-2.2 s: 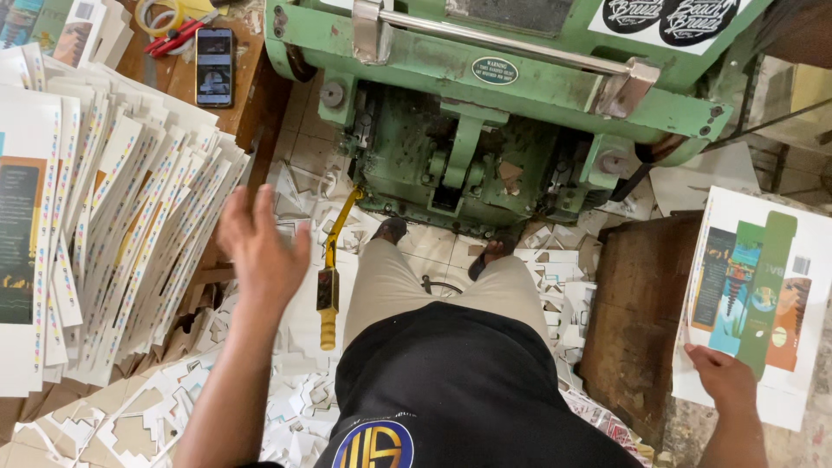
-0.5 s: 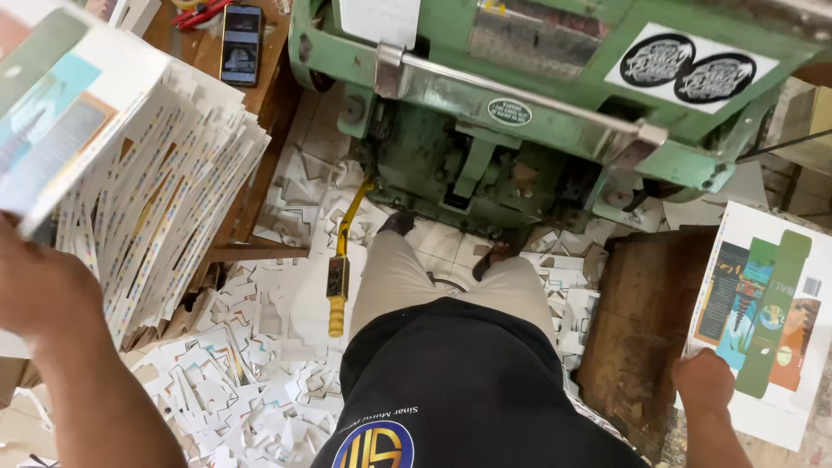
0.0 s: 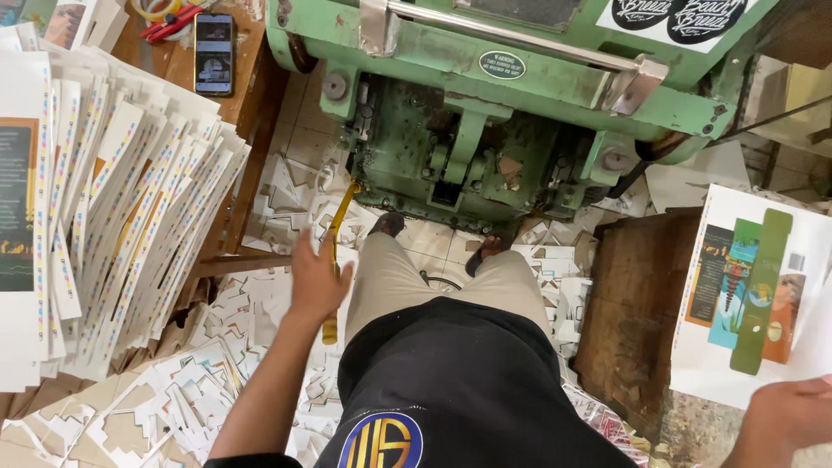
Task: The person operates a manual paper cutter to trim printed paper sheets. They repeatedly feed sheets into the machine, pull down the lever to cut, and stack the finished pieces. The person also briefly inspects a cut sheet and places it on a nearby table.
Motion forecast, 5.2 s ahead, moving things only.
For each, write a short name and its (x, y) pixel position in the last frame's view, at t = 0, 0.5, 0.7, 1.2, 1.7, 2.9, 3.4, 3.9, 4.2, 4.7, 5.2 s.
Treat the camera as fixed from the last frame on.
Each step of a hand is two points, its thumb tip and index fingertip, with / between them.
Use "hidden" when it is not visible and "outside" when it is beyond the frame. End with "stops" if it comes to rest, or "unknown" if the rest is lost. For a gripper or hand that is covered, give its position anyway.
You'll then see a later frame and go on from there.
printed carton sheet: (739, 234) (720, 122) (530, 137) (486, 81) hidden (414, 98) (326, 194) (8, 191) (17, 192) stops
printed carton sheet: (757, 294) (757, 294) (757, 294) (757, 294) (757, 294) (567, 115) (500, 52) hidden hidden hidden (448, 210)
printed carton sheet: hidden hidden hidden hidden hidden (765, 236) (765, 236) (751, 287) (749, 284) outside (497, 117)
yellow-handled lever: (333, 279) (325, 277) (327, 276) (325, 276) (324, 275) hidden (312, 272) stops
left hand: (349, 270)/(331, 239) (379, 291)/(370, 282) (373, 300)/(365, 286) (353, 332)/(349, 303) (367, 315)/(360, 302) (472, 206)/(459, 150) (245, 285)/(276, 248) (60, 259)/outside (264, 211)/(227, 176) (486, 180)/(482, 143) (435, 288)/(426, 233)

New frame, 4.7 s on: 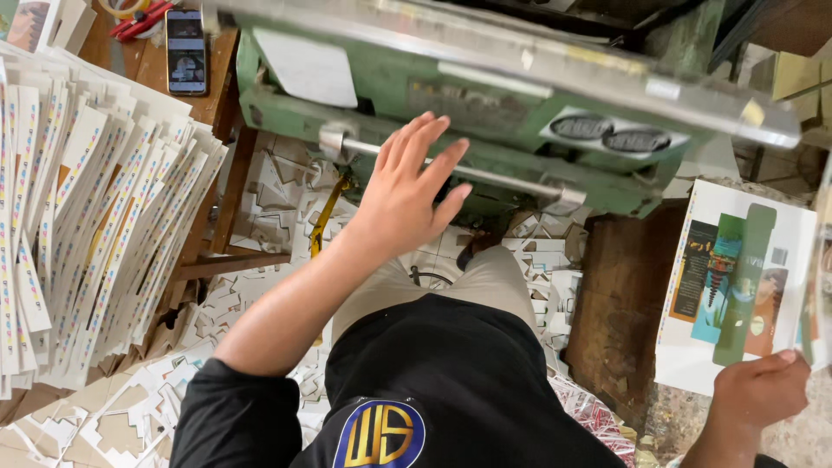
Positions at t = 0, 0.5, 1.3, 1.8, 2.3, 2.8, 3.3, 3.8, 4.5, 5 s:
printed carton sheet: hidden (427, 226) outside outside outside outside hidden hidden hidden hidden
printed carton sheet: (820, 306) (476, 130) hidden hidden (465, 60) (372, 221) outside outside stops
printed carton sheet: (734, 286) (734, 286) (738, 285) (735, 285) (724, 159) (468, 102) hidden hidden (463, 81) (365, 218)
printed carton sheet: hidden hidden hidden hidden (730, 273) (730, 273) (730, 273) (721, 287) (667, 140) (460, 89)
left hand: (468, 192)/(463, 155) (422, 295)/(412, 241) (28, 282)/outside (368, 225)/(343, 177) (475, 135)/(460, 91) (331, 290)/(348, 267) outside (320, 226)/(298, 183) (466, 162)/(457, 108) (315, 289)/(329, 267)
right hand: (794, 360)/(784, 359) (549, 207)/(551, 186) (676, 319)/(701, 353) (688, 336)/(683, 335) (745, 294)/(756, 270) (541, 181)/(535, 162) (652, 228)/(678, 213) (661, 338)/(674, 344) (717, 285)/(725, 259) (553, 166)/(546, 143)

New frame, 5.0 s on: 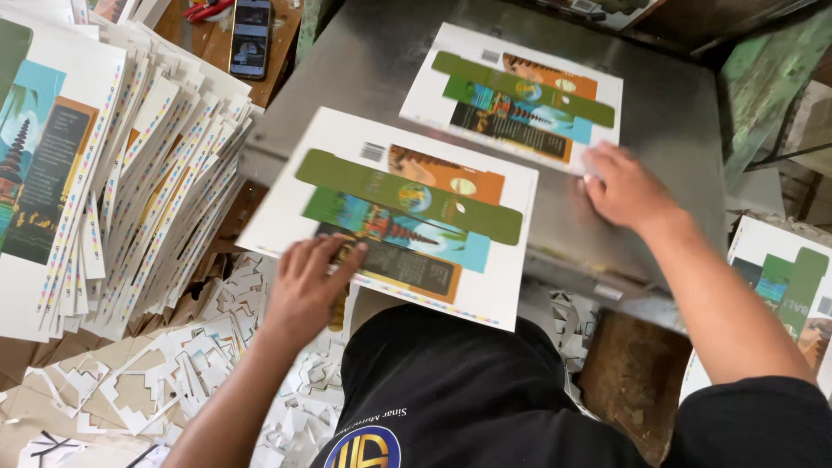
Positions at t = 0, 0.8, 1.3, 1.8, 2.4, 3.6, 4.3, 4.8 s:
printed carton sheet: (403, 214) (194, 154) (56, 115) (64, 139) hidden hidden hidden hidden
printed carton sheet: (517, 97) hidden hidden (444, 93) (148, 122) (50, 148) (50, 148) hidden
printed carton sheet: (786, 286) (762, 327) (796, 308) (587, 137) hidden (554, 29) (431, 204) (37, 127)
printed carton sheet: hidden hidden (764, 307) (764, 307) (764, 307) hidden (525, 85) hidden
right hand: (594, 184)/(590, 161) (677, 365)/(703, 406) (765, 382)/(742, 401) (646, 261)/(652, 233) (653, 153)/(676, 113) (830, 414)/(799, 431) (591, 172)/(589, 147) (697, 283)/(727, 290)

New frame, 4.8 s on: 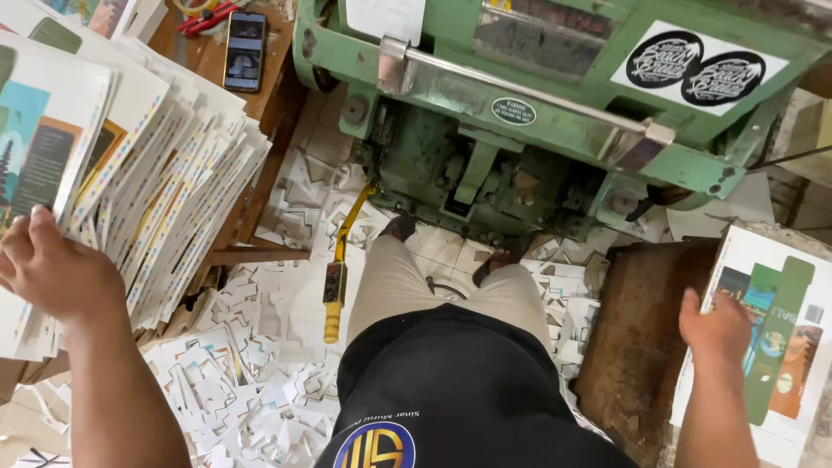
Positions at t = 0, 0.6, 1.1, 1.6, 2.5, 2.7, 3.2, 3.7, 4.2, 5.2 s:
printed carton sheet: (33, 149) (57, 172) (57, 172) (57, 172) hidden hidden hidden hidden hidden hidden
printed carton sheet: hidden hidden (518, 95) (409, 225) (61, 163) (61, 163) (61, 163) (61, 163) hidden hidden
printed carton sheet: (774, 338) (773, 330) (751, 181) (517, 117) hidden hidden (524, 81) (419, 229) (16, 140) (50, 163)
printed carton sheet: hidden hidden (794, 335) (794, 335) (764, 335) (766, 341) (817, 215) (507, 121) hidden hidden
printed carton sheet: hidden hidden hidden hidden hidden hidden (752, 327) (752, 327) (752, 327) outside
left hand: (50, 236)/(39, 211) (442, 253)/(445, 215) (515, 170)/(503, 116) (353, 282)/(373, 263) (335, 214)/(310, 178) (439, 248)/(442, 203) (529, 155)/(522, 116) (376, 292)/(389, 274) (36, 249)/outside (524, 204)/(525, 158)
right hand: (690, 292)/(720, 298) (717, 381)/(708, 383) (761, 329)/(774, 305) (581, 194)/(579, 167) (684, 379)/(697, 388) (704, 381)/(702, 393) (802, 357)/(814, 335) (572, 206)/(573, 185) (673, 247)/(696, 229) outside/(813, 413)

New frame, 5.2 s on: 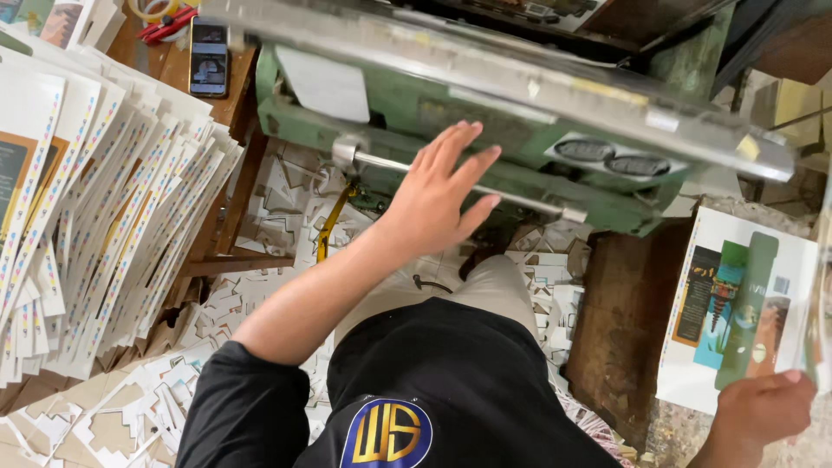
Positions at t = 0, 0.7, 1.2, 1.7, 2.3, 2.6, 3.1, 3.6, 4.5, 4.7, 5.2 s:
printed carton sheet: hidden (367, 220) outside outside outside outside hidden hidden hidden hidden hidden
printed carton sheet: (822, 312) (470, 97) hidden hidden (488, 67) (470, 152) (312, 114) (255, 121) (69, 143) stops
printed carton sheet: (738, 309) (738, 309) (738, 309) (722, 307) (770, 278) (735, 282) (733, 315) (743, 308) (567, 128) (487, 134) (478, 117)
yellow-handled lever: (322, 244) (322, 244) (322, 244) (322, 244) (322, 244) (322, 244) (322, 244) (322, 244) (320, 274) (321, 283) (319, 281)
left hand: (498, 203)/(497, 158) (321, 282)/(335, 262) outside (342, 209)/(314, 161) (480, 156)/(472, 109) (450, 255)/(436, 200) (165, 200)/(199, 159) (224, 208)/(169, 172) (358, 302)/(346, 285) (349, 319)/(341, 302) (348, 318)/(345, 297)
right hand: (803, 381)/(785, 384) (552, 176)/(553, 149) (674, 273)/(699, 273) (677, 352)/(677, 363) (793, 340)/(781, 354) (700, 345)/(734, 363) (639, 378)/(656, 385) (655, 370)/(664, 375) (632, 240)/(640, 214) (556, 220)/(557, 196) (623, 201)/(652, 174)

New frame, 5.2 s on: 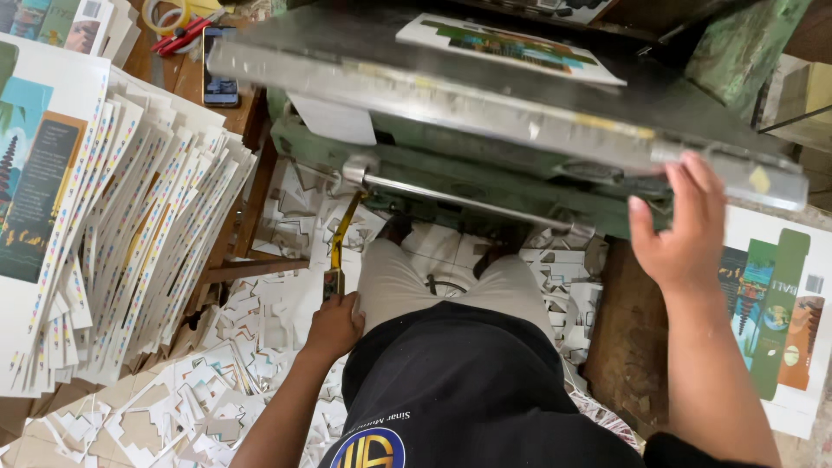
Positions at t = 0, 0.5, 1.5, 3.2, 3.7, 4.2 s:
printed carton sheet: (774, 312) (760, 315) (769, 316) (822, 292) stops
yellow-handled lever: (333, 286) (331, 286) (331, 317) stops
left hand: (362, 322)/(358, 301) (372, 304)/(379, 291) (425, 280)/(423, 262) unknown
right hand: (640, 203)/(671, 175) (673, 372)/(692, 386) (684, 364)/(697, 367) (798, 212)/(830, 200) outside (819, 343)/outside

